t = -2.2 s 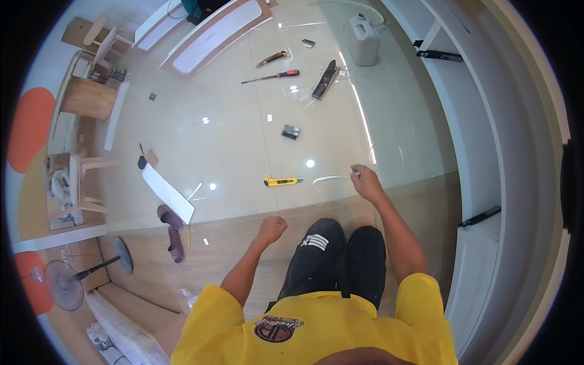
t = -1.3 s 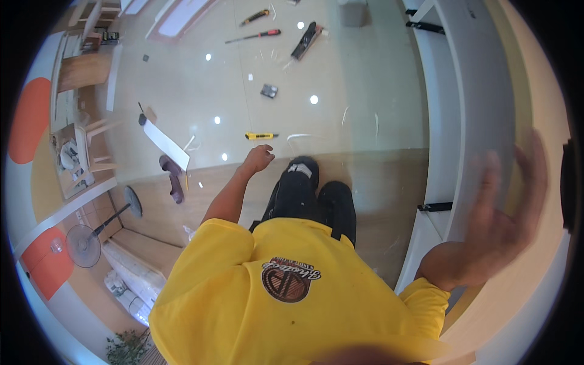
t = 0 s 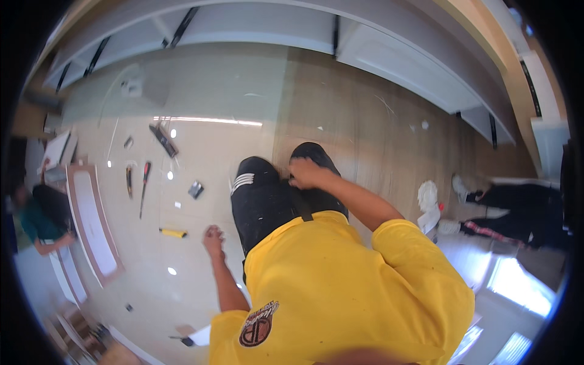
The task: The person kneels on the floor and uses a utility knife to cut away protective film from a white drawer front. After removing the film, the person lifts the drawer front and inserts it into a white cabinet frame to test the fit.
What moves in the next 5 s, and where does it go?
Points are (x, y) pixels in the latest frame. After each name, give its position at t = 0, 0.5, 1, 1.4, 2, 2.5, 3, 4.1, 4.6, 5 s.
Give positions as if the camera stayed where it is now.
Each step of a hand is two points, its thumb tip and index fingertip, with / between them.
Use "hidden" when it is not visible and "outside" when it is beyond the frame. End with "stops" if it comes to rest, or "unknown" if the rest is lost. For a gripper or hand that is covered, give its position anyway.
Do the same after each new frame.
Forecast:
white drawer with wood-trimmed front: (91, 222) (91, 222) (91, 222) (91, 222) (91, 222) (91, 222) (91, 248) (123, 311) (143, 258) (268, 173)
left hand: (215, 226)/(213, 226) (213, 210)/(211, 207) (242, 205)/(232, 200) (238, 202)/(226, 197) (187, 245)/(183, 249) (181, 259)/(180, 270) (183, 259)/(180, 269) (246, 279)/(249, 275) (197, 254)/(203, 243) (193, 234)/(202, 223)
right hand: (290, 184)/(288, 169) (283, 190)/(283, 178) (288, 177)/(290, 166) (298, 162)/(301, 148) (264, 168)/(262, 155) (98, 208)/(87, 212) (92, 220)/(88, 223) (131, 290)/(116, 290) (182, 271)/(175, 266) (241, 206)/(235, 195)

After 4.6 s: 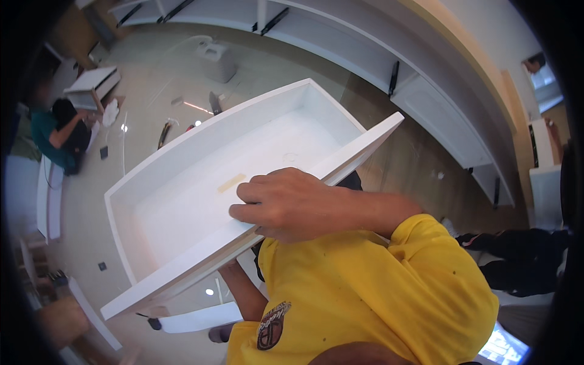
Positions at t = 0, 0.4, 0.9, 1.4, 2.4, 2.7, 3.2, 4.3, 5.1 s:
white drawer with wood-trimmed front: (242, 187) (324, 164) (317, 138) (296, 132) (312, 127) (311, 122) (313, 125) (308, 142) (320, 141)
left hand: (209, 236)/(217, 227) (218, 212)/(228, 205) (182, 108)/(174, 110) (236, 83)/(226, 73) (249, 56)/(242, 55) (251, 53)/(250, 46) (265, 31)/(261, 30) (261, 100)/(262, 94) (287, 125)/(288, 115)
right hand: (263, 220)/(259, 212) (322, 181)/(321, 170) (326, 138)/(329, 124) (293, 114)/(304, 111) (343, 133)/(355, 140) (346, 131)/(358, 135) (345, 132)/(359, 136) (341, 130)/(355, 135) (333, 173)/(320, 173)

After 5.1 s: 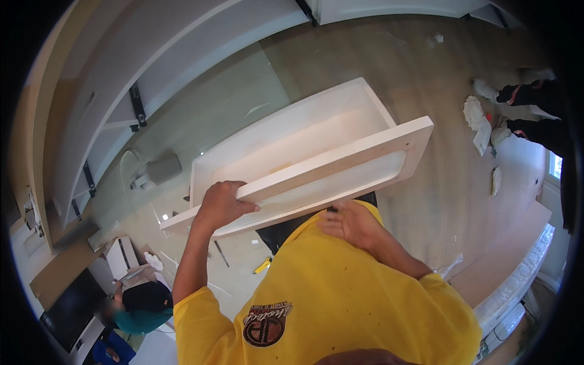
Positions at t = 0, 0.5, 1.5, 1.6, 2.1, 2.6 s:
white drawer with wood-trimmed front: (297, 160) (274, 170) (247, 167) (247, 167) (234, 178) (241, 171)
left hand: (256, 209)/(246, 190) (267, 207)/(253, 188) (268, 206)/(251, 197) (269, 206)/(252, 197) (266, 195)/(259, 190) (269, 187)/(264, 187)
right hand: (336, 202)/(324, 206) (330, 47)/(329, 42) (321, 27)/(314, 18) (326, 44)/(322, 33) (196, 105)/(192, 95) (150, 120)/(142, 101)

